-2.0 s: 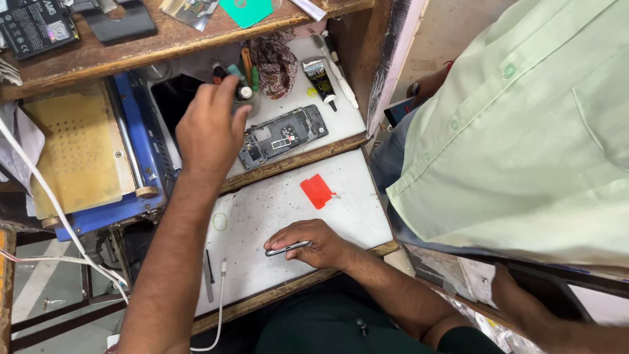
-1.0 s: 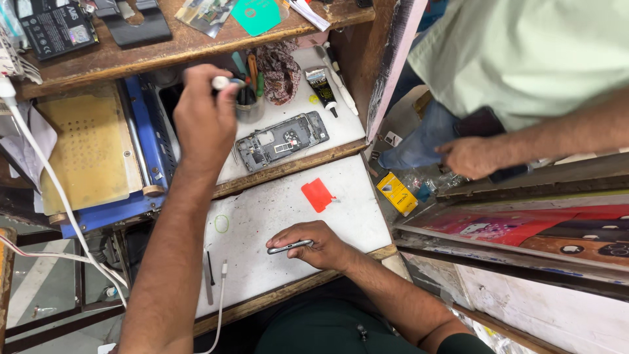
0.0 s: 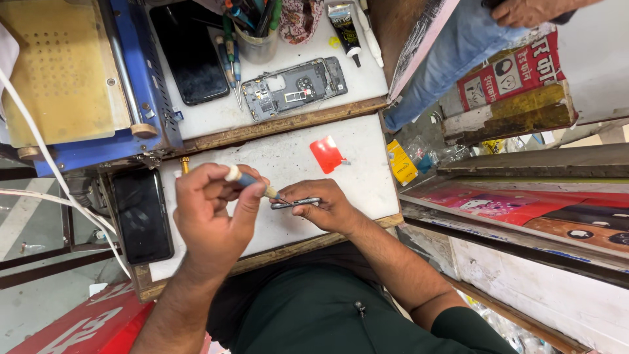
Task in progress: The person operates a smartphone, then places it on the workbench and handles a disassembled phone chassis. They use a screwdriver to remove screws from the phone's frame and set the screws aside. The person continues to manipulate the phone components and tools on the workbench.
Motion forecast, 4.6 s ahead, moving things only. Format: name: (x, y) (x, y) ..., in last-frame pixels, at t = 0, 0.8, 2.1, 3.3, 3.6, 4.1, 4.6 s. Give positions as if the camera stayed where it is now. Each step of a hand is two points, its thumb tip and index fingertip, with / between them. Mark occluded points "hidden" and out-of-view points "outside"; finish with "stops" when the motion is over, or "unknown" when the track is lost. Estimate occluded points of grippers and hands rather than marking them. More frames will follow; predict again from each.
silver smartphone: (296, 204) (302, 203) (293, 204) (294, 205) (295, 204) (297, 210) (305, 225)
teal and cream screwdriver: (257, 185) (285, 204) (274, 24) (274, 24) (274, 24) (274, 24) hidden
gray-blue screwdriver: (228, 70) (228, 70) hidden (209, 106) (213, 99) (220, 88) (227, 77)
blue screwdriver with white cap: (237, 69) (237, 69) (237, 69) (237, 69) (238, 49) (223, 66) (241, 207)
left hand: (257, 185)/(222, 167) (280, 203)/(270, 195) (246, 66)/(228, 58) (212, 102)/(190, 69) (244, 63)/(229, 44) (229, 67)/(213, 60) (260, 223)/(206, 188)
right hand: (292, 214)/(284, 200) (292, 214)/(285, 197) (288, 216)/(279, 203) (291, 217)/(281, 205) (291, 214)/(282, 203) (293, 222)/(284, 210) (299, 238)/(291, 225)

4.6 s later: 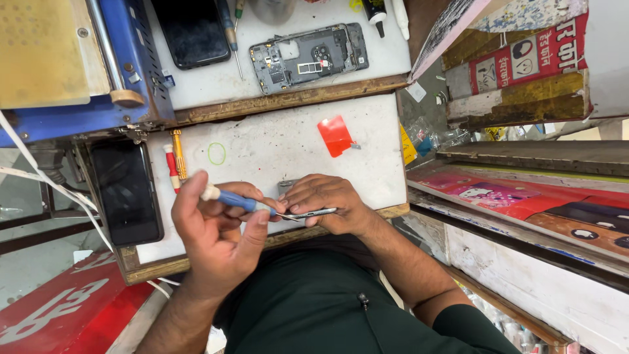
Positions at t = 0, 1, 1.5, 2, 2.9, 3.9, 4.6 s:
silver smartphone: (311, 213) (310, 208) (302, 202) (265, 200) (266, 202) (271, 199) (272, 204)
blue screwdriver with white cap: (250, 205) (266, 216) (284, 234) (223, 224) (229, 210) (226, 209) hidden
left hand: (264, 213)/(204, 172) (282, 223)/(231, 223) (295, 241)/(271, 250) (218, 244)/(231, 226) (220, 239)/(231, 223) (222, 234)/(233, 215) (225, 232)/(233, 215)
right hand: (303, 227)/(295, 213) (300, 222)/(292, 208) (292, 213)/(283, 200) (259, 214)/(248, 195) (258, 213)/(253, 196) stops

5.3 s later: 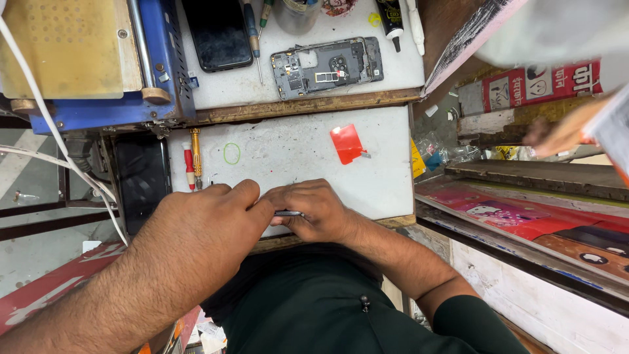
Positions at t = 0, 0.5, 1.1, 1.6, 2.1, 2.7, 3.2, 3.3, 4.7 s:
silver smartphone: (285, 213) (288, 199) (293, 195) (317, 181) (315, 189) (309, 195) (304, 177) stops
blue screwdriver with white cap: hidden hidden (268, 201) (270, 194) (271, 201) (251, 191) (242, 189) (254, 166) (269, 156)
left hand: (241, 231)/(260, 209) (239, 225)/(252, 204) (257, 219)/(254, 204) (291, 189)/(286, 180) (293, 196)/(289, 188) (256, 196)/(248, 186) (268, 193)/(242, 163) (276, 176)/(219, 133) (292, 164)/(246, 140)
right hand: (273, 219)/(270, 205) (275, 211)/(268, 195) (286, 204)/(280, 188) (332, 184)/(305, 177) (343, 183)/(308, 187) (332, 189)/(305, 191) (327, 170)/(307, 172) (329, 169)/(310, 171) (323, 173)/(311, 174)

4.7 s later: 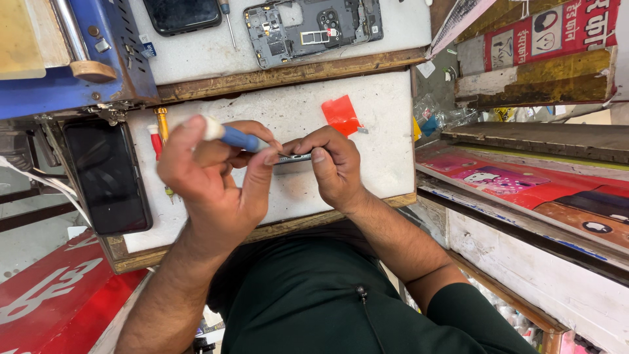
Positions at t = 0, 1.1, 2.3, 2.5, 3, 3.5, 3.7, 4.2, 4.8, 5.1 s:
silver smartphone: (293, 158) (242, 204) (249, 190) (254, 189) (253, 188) (259, 189) (259, 189) (256, 190) (260, 187) (268, 184)
left hand: (276, 149)/(212, 123) (184, 245)/(193, 220) (192, 226)/(200, 210) (194, 224)/(203, 204) (197, 224)/(207, 198) (203, 215)/(211, 190) (208, 216)/(212, 194) (199, 219)/(210, 194) (200, 217)/(211, 193) (207, 214)/(217, 195)
right hand: (314, 152)/(301, 152) (235, 213)/(241, 196) (241, 200)/(252, 182) (240, 201)/(251, 181) (243, 201)/(253, 181) (246, 201)/(256, 181) (245, 202)/(255, 182) (246, 201)/(256, 182) (248, 200)/(258, 180) (253, 196)/(264, 177)

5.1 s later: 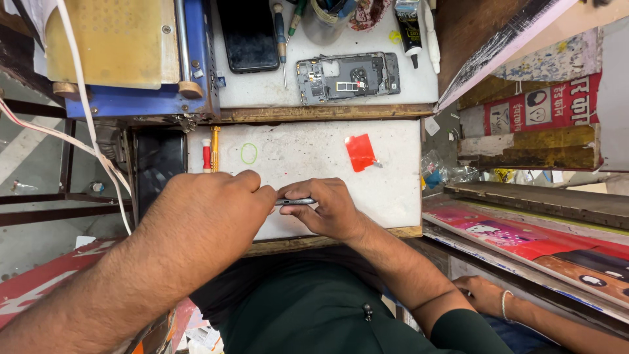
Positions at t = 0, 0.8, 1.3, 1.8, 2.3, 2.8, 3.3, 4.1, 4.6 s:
silver smartphone: (295, 202) (301, 202) (303, 203) (303, 204) (302, 206) (311, 196) (308, 196) (313, 200) (317, 199)
blue screwdriver with white cap: hidden (265, 199) (258, 218) (268, 212) hidden hidden hidden hidden hidden
left hand: (248, 216)/(257, 201) (270, 210)/(255, 198) (267, 228)/(259, 214) (269, 226)/(266, 217) (260, 226)/(266, 215) (270, 220)/(283, 205) (269, 221)/(272, 210) (281, 213)/(297, 191) (283, 218)/(290, 201)
right hand: (281, 211)/(293, 195) (290, 213)/(302, 198) (294, 216)/(305, 198) (291, 218)/(300, 201) (286, 216)/(295, 202) (295, 205)/(301, 194) (291, 204)/(299, 192) (294, 207)/(303, 196) (297, 202)/(305, 195)

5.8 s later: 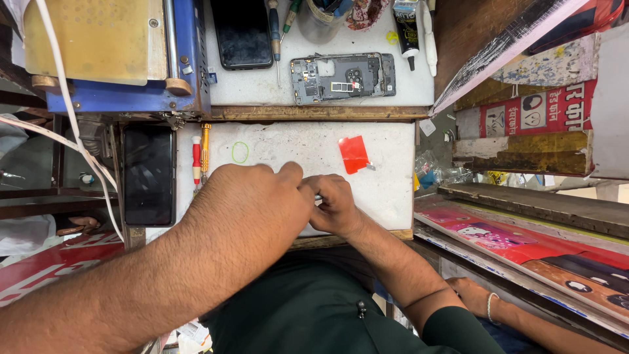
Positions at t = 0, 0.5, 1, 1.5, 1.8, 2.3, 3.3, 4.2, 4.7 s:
silver smartphone: (317, 198) (317, 200) (316, 202) (315, 204) (308, 199) stops
left hand: (279, 218)/(282, 203) (277, 220)/(279, 204) (276, 223)/(282, 204) (276, 220)/(292, 194) (265, 220)/(275, 197) (261, 216)/(268, 199) (258, 223)/(260, 207) (289, 205)/(296, 186) (284, 192)/(283, 179)
right hand: (295, 195)/(305, 196) (293, 204)/(311, 202) (293, 203)/(306, 203) (291, 204)/(300, 199) (286, 207)/(296, 197) (284, 209)/(297, 198) (285, 205)/(295, 193) (286, 205)/(300, 190) (295, 210)/(280, 177)

